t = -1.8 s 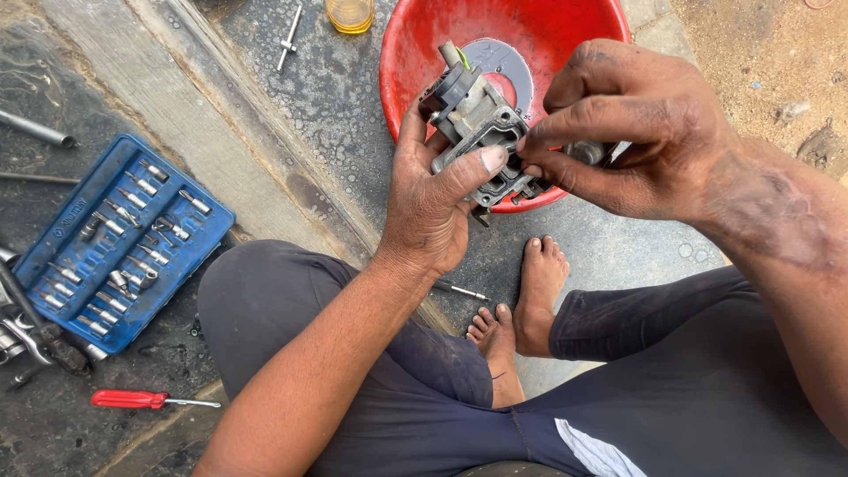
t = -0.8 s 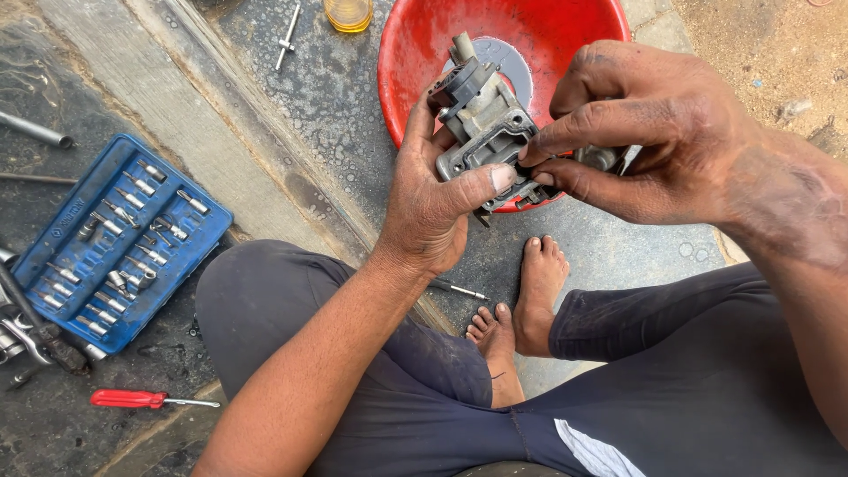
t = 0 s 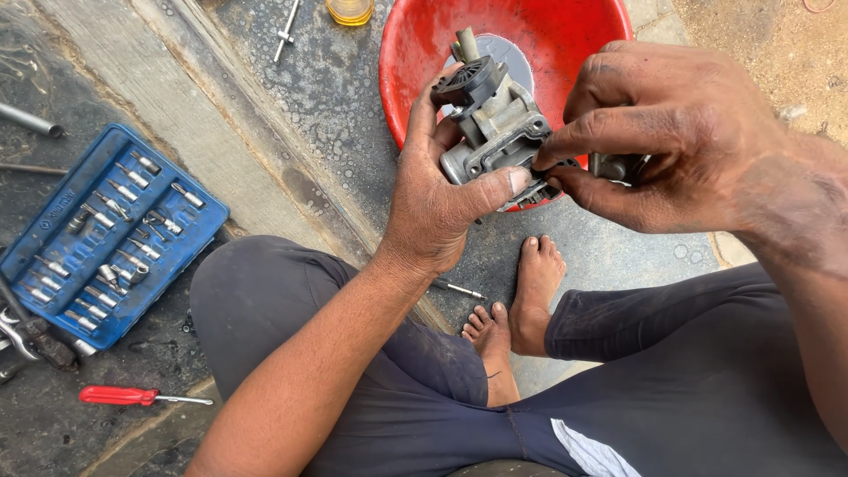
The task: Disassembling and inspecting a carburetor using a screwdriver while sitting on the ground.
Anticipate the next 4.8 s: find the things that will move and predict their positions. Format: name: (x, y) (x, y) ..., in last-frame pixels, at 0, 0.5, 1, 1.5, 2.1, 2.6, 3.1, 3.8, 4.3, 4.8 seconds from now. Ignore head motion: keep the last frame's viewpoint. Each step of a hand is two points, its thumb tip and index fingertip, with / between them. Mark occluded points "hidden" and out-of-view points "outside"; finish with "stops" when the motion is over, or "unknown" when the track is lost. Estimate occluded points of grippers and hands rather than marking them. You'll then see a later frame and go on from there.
grey metal carburetor body with black cap: (497, 133) (488, 130) (485, 131) (483, 130) (483, 129) (481, 128) (472, 118) (470, 117) (486, 130) (498, 145)
small grey metal carburetor cover: (617, 166) (619, 142) (614, 147) (613, 146) (616, 140) (609, 156) (596, 127) (632, 65) (572, 103) (550, 147)
left hand: (515, 184)/(462, 69) (504, 175)/(449, 69) (506, 176)/(450, 71) (503, 174)/(448, 74) (504, 174)/(448, 73) (504, 170)/(452, 75) (483, 151)/(437, 74) (483, 143)/(442, 76) (491, 148)/(456, 85) (507, 151)/(484, 106)
right hand: (571, 182)/(555, 151) (555, 169)/(558, 121) (554, 171)/(549, 130) (552, 172)/(551, 125) (551, 166)/(545, 113) (560, 166)/(536, 129) (545, 148)/(524, 61) (667, 69)/(627, 7) (571, 148)/(554, 60) (592, 164)/(521, 120)

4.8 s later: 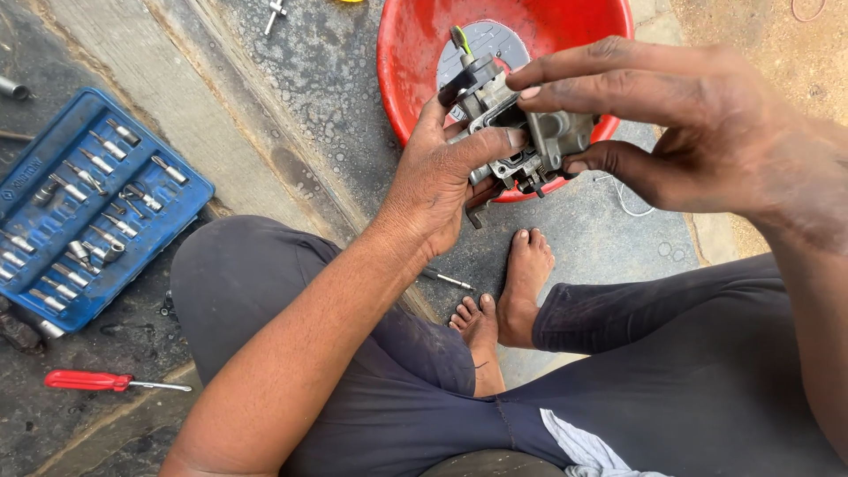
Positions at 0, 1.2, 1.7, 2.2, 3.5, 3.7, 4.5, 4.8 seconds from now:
grey metal carburetor body with black cap: (498, 134) (506, 149) (510, 141) (521, 140) (503, 144) (499, 141) (498, 140) (505, 140)
small grey metal carburetor cover: (559, 133) (550, 141) (553, 137) (570, 131) (542, 147) (535, 155) (545, 165) (550, 172)
left hand: (510, 139)/(484, 95) (506, 146)/(500, 95) (497, 145)/(504, 92) (496, 129)/(512, 108) (497, 110)/(505, 85) (498, 121)/(503, 81) (517, 224)/(494, 47) (540, 230)/(493, 47)
right hand: (598, 153)/(535, 102) (565, 181)/(525, 97) (573, 176)/(528, 91) (589, 168)/(547, 80) (575, 174)/(528, 101) (566, 185)/(521, 106) (568, 210)/(525, 138) (571, 233)/(531, 156)

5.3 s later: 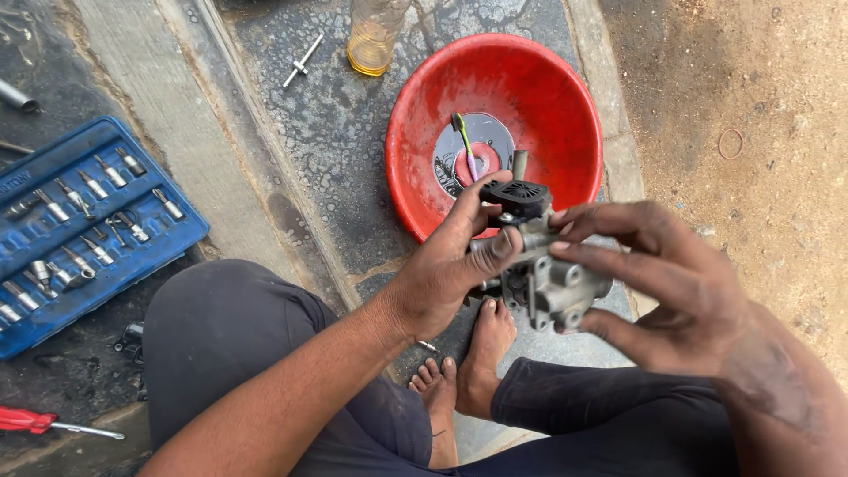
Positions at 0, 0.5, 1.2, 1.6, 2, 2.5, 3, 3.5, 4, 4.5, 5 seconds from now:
grey metal carburetor body with black cap: (514, 245) (513, 224) (506, 209) (505, 212) (494, 219) (495, 221) (500, 219) (501, 222) (503, 227) stops
small grey metal carburetor cover: (567, 282) (689, 228) (587, 235) (561, 258) (530, 245) (524, 248) (526, 245) (527, 246) (517, 247) (528, 245) (528, 253)
left hand: (513, 247)/(510, 178) (493, 193)/(498, 161) (494, 187)/(490, 156) (482, 174)/(494, 158) (485, 176)/(501, 162) (502, 199)/(507, 167) (502, 204)/(511, 173) (499, 198)/(513, 175) (495, 211)/(507, 176) (490, 214)/(507, 172) (497, 215)/(503, 174)
right hand: (574, 331)/(566, 258) (735, 251)/(690, 177) (576, 284)/(580, 195) (555, 311)/(562, 232) (527, 301)/(522, 218) (520, 311)/(515, 222) (531, 302)/(525, 206) (532, 303)/(525, 206) (531, 301)/(528, 197) (541, 296)/(541, 201) (541, 303)/(537, 208)

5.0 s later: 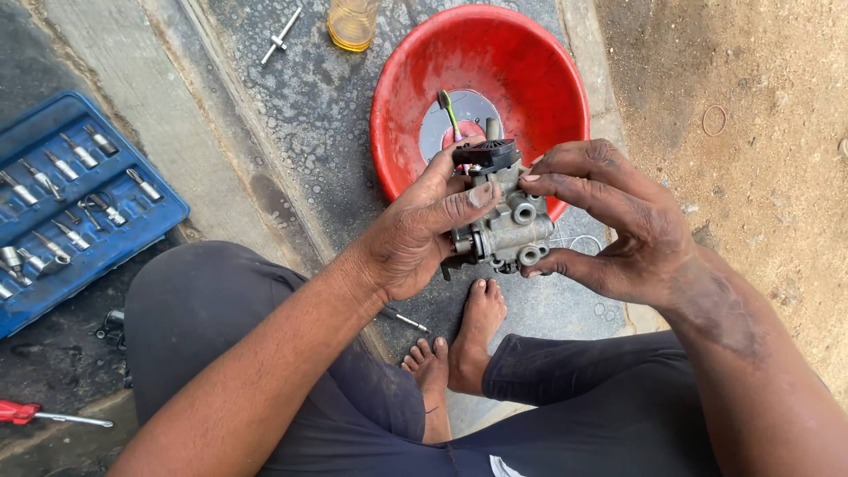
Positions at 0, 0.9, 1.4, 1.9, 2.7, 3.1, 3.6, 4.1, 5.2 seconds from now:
grey metal carburetor body with black cap: (493, 207) (494, 210) (492, 203) (493, 199) (481, 190) (482, 192) (503, 216) (490, 204) (485, 197)
small grey metal carburetor cover: (517, 231) (647, 210) (610, 203) (599, 223) (585, 221) (579, 215) (640, 201) (579, 216) (574, 211)
left hand: (484, 192)/(489, 151) (475, 176)/(491, 154) (488, 196)/(484, 138) (498, 235)/(474, 127) (489, 217)/(464, 122) (487, 215)/(470, 129) (495, 257)/(502, 135) (490, 227)/(476, 134) (481, 223)/(466, 133)
right hand: (531, 281)/(525, 183) (669, 256)/(672, 152) (639, 186)/(610, 196) (546, 228)/(553, 218) (529, 253)/(532, 221) (528, 236)/(536, 203) (675, 214)/(632, 168) (525, 235)/(529, 206) (532, 242)/(548, 198)

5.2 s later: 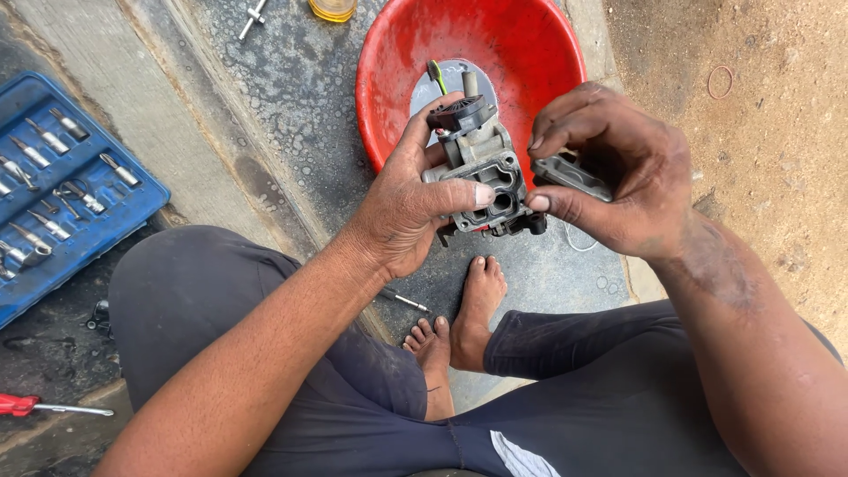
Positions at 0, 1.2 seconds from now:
right hand: (528, 213)/(544, 166) (535, 268)/(543, 153)

